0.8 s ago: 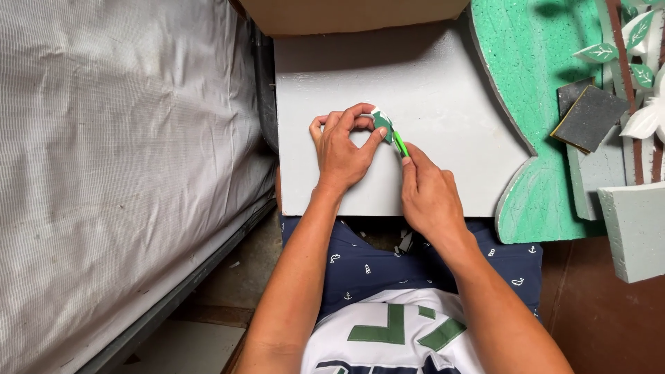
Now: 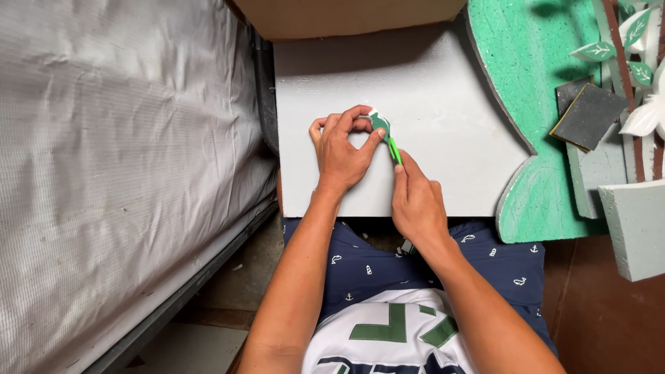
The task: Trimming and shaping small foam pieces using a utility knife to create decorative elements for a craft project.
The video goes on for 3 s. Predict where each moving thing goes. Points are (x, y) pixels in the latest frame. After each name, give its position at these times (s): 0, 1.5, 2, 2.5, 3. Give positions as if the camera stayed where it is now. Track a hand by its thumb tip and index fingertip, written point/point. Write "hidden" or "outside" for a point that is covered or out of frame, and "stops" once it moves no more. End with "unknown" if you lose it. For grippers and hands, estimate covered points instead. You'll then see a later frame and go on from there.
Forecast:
green utility knife: (394, 150) (414, 121) stops
small green and white foam piece: (380, 124) outside hidden hidden hidden
left hand: (384, 130)/(373, 112) outside outside outside outside
right hand: (402, 169)/(395, 155) (421, 138)/(427, 122) stops

